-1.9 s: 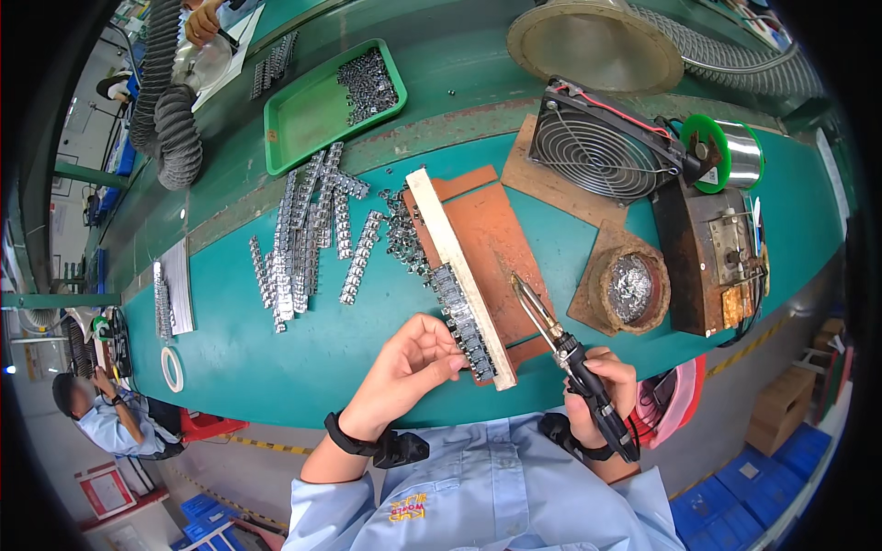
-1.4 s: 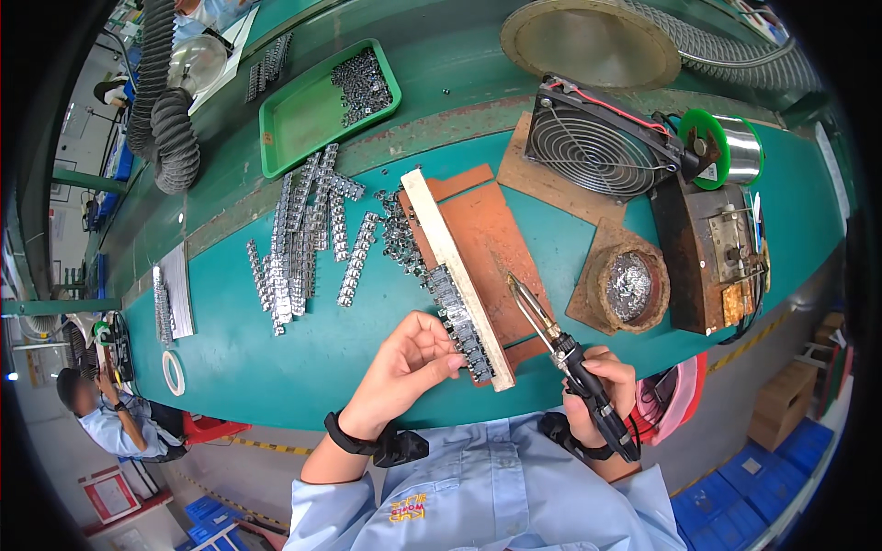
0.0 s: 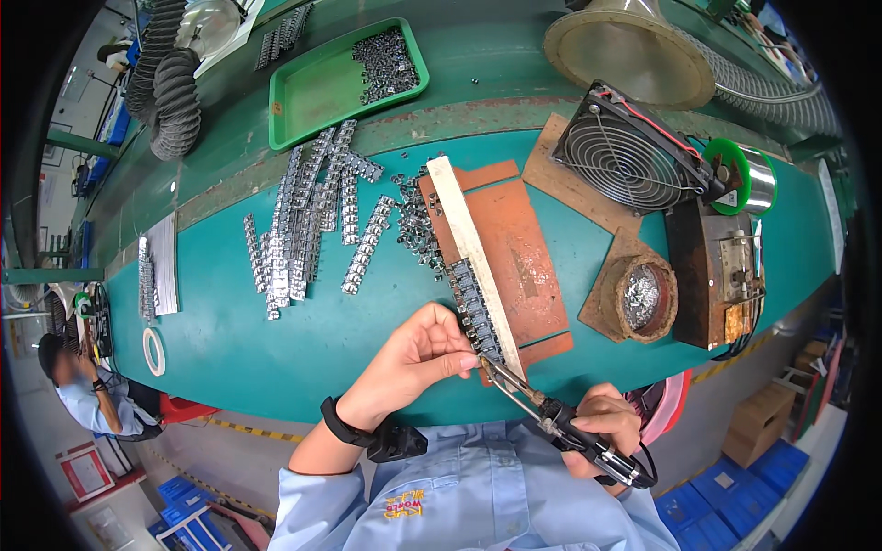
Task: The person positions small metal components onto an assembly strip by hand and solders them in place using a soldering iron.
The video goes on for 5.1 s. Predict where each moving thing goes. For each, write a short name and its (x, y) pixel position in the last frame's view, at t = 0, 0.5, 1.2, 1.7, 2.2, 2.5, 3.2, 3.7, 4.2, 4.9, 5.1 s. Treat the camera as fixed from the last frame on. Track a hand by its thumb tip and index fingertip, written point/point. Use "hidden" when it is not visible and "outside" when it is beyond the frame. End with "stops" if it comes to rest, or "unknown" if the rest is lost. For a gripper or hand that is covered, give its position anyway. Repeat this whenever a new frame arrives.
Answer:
black-handled soldering iron: (560, 420) (563, 424) (595, 384) (591, 361) (593, 359) (647, 384) (603, 358) (593, 364) stops
left hand: (470, 360)/(456, 339) (470, 358)/(456, 339) (468, 359)/(456, 339) (416, 294)/(411, 292) (470, 362)/(471, 360) (477, 364)/(479, 361) (457, 334)/(453, 329) (433, 283)/(427, 272) (429, 278)/(422, 269) (448, 355)/(455, 344) (456, 357)/(462, 346)
right hand: (557, 455)/(582, 422) (560, 454)/(579, 423) (588, 428)/(613, 388) (584, 402)/(604, 362) (587, 399)/(613, 359) (618, 413)/(650, 392) (597, 394)/(628, 372) (581, 397)/(619, 370) unknown

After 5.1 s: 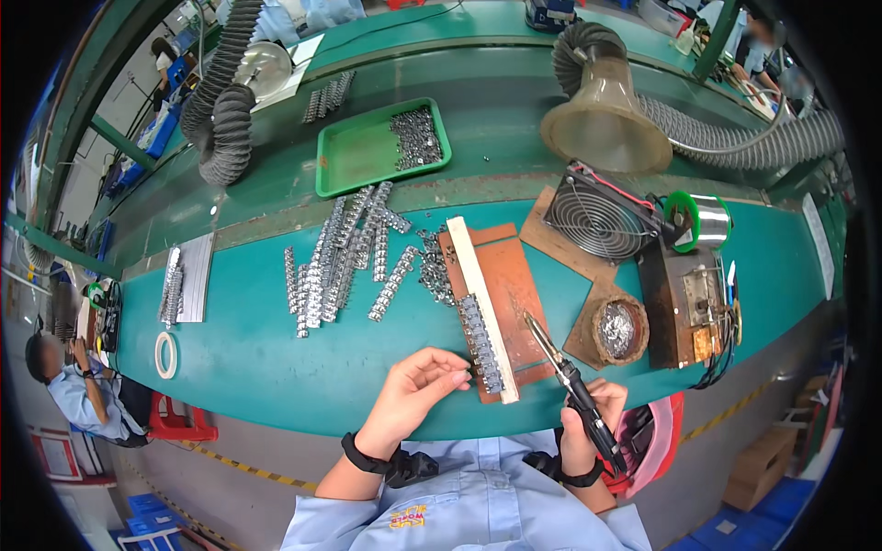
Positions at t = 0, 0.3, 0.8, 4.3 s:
black-handled soldering iron: (573, 383) (571, 385) (569, 387) (558, 437)
small metal component: (469, 372) (472, 382) (482, 387) (486, 386)
left hand: (460, 376)/(465, 368) (465, 380)/(463, 367) (475, 386)/(469, 369) (477, 384)/(467, 367)
right hand: (563, 409)/(595, 390) (556, 415)/(594, 393) (557, 415)/(593, 394) (556, 468)/(581, 438)

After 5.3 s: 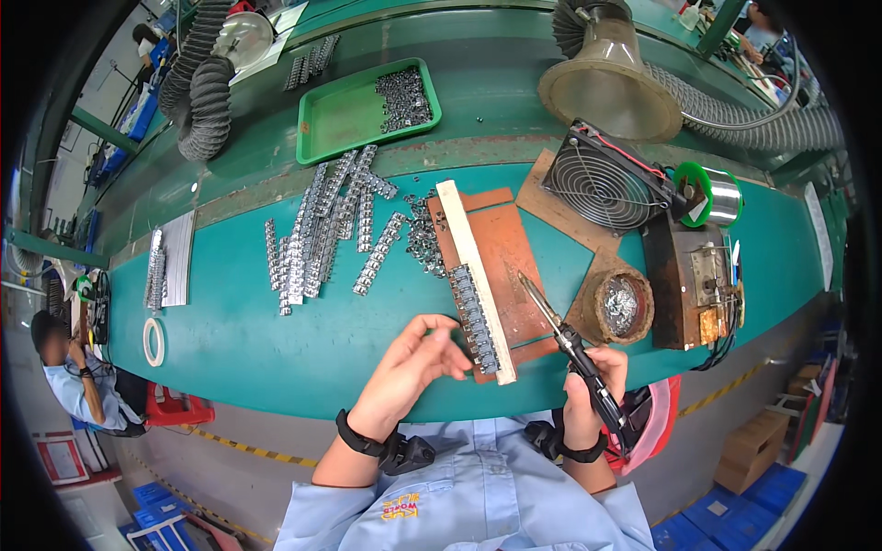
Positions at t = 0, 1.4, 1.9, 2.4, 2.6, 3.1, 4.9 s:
black-handled soldering iron: (576, 353) (567, 354) (570, 353) (569, 354) (569, 354) (570, 356) (556, 428)
small metal component: hidden (417, 291) (437, 332) (467, 347) (465, 352) (476, 371) (481, 372)
left hand: (447, 340)/(457, 333) (412, 296)/(405, 290) (427, 339)/(428, 330) (459, 355)/(460, 347) (460, 359)/(458, 349) (469, 372)/(461, 360) (474, 372)/(463, 365)

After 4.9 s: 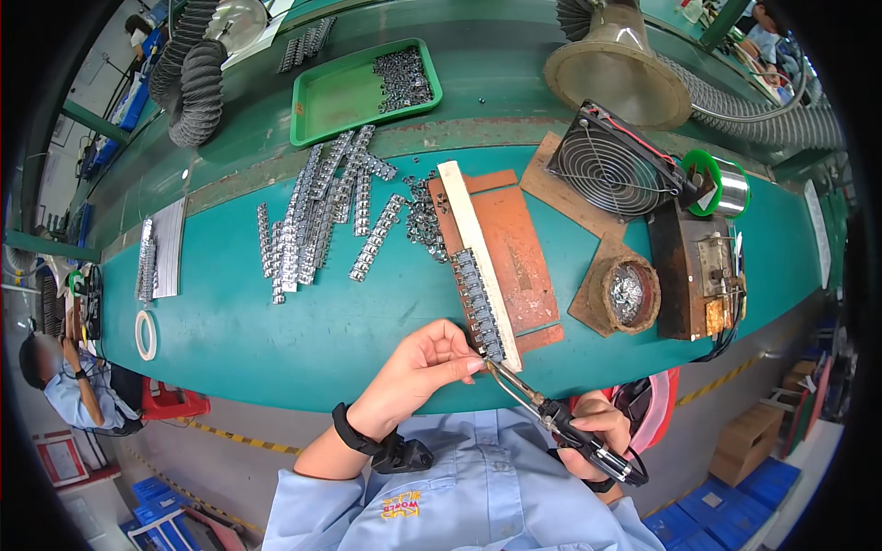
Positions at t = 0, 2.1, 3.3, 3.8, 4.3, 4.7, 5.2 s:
black-handled soldering iron: (561, 419) (564, 416) (587, 342) (580, 339) stops
metal assembly strip: (478, 306) (481, 306) (480, 305) (483, 305) (494, 304) (489, 291) (482, 285)
left hand: (476, 361)/(465, 354) (463, 346)/(461, 343) (473, 355)/(474, 332) (495, 365)/(485, 335) (499, 359)/(491, 334) (500, 342)/(466, 301) (485, 333)/(446, 288)
right hand: (553, 452)/(578, 422) (560, 448)/(582, 415) (573, 360)/(599, 332) (562, 364)/(591, 337) stops

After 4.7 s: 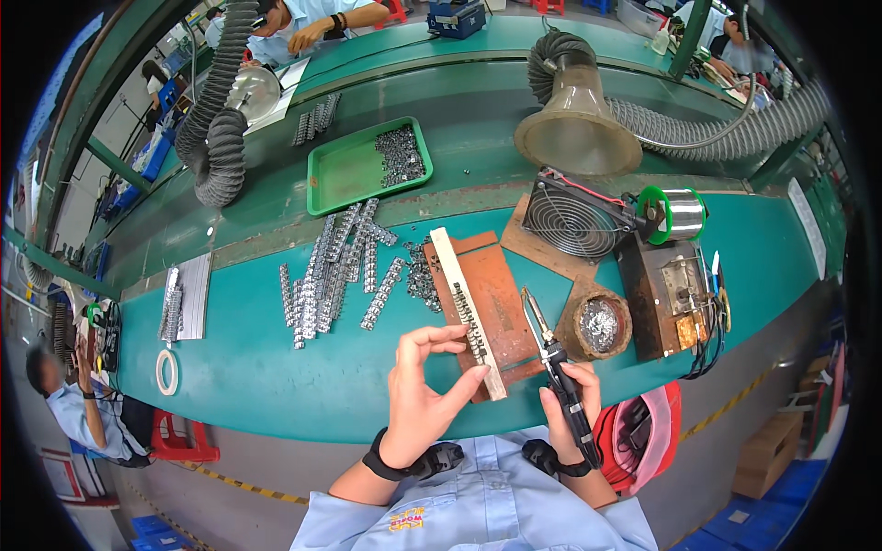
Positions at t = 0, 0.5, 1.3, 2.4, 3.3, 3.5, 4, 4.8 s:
metal assembly strip: (470, 328) (463, 323) (462, 322) (245, 287) stops
metal assembly strip: (287, 296) (287, 296) (287, 296) (287, 296) (282, 296) (271, 298) (377, 321) (468, 342)
left hand: (483, 371)/(453, 338) (471, 363)/(436, 328) (470, 364)/(439, 325) (247, 307)/(235, 295) (289, 291)/(277, 291) (274, 291)/(271, 293) (368, 324)/(365, 307) (459, 350)/(453, 339)

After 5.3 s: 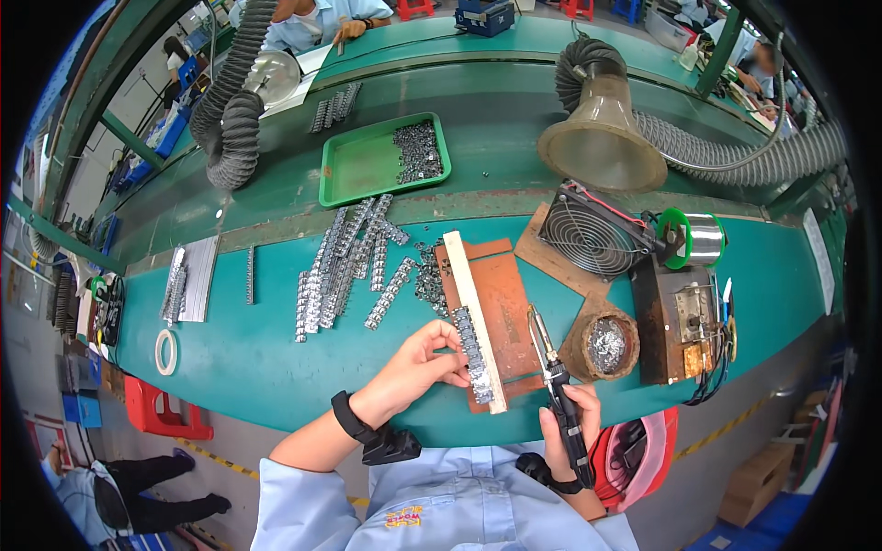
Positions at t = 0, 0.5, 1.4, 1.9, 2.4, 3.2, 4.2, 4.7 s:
black-handled soldering iron: (558, 387) (563, 381) (559, 385) (550, 394) (537, 406) (560, 384) (518, 379) (541, 379)
metal assembly strip: (473, 355) (472, 351) (490, 352) (486, 353) (492, 343) (470, 353) stops
left hand: (464, 357)/(460, 346) (472, 317)/(464, 331) (487, 306)/(463, 326) (484, 306)/(462, 326) (486, 299)/(463, 320) (461, 304)/(456, 330) (475, 320)/(456, 338) (489, 366)/(460, 389)
right hand: (541, 411)/(566, 390) (550, 409)/(571, 384) (542, 393)/(557, 378) (532, 396)/(546, 383) (524, 393)/(531, 380) (537, 410)/(547, 399) (491, 406)/(502, 399) (516, 402)/(526, 396)

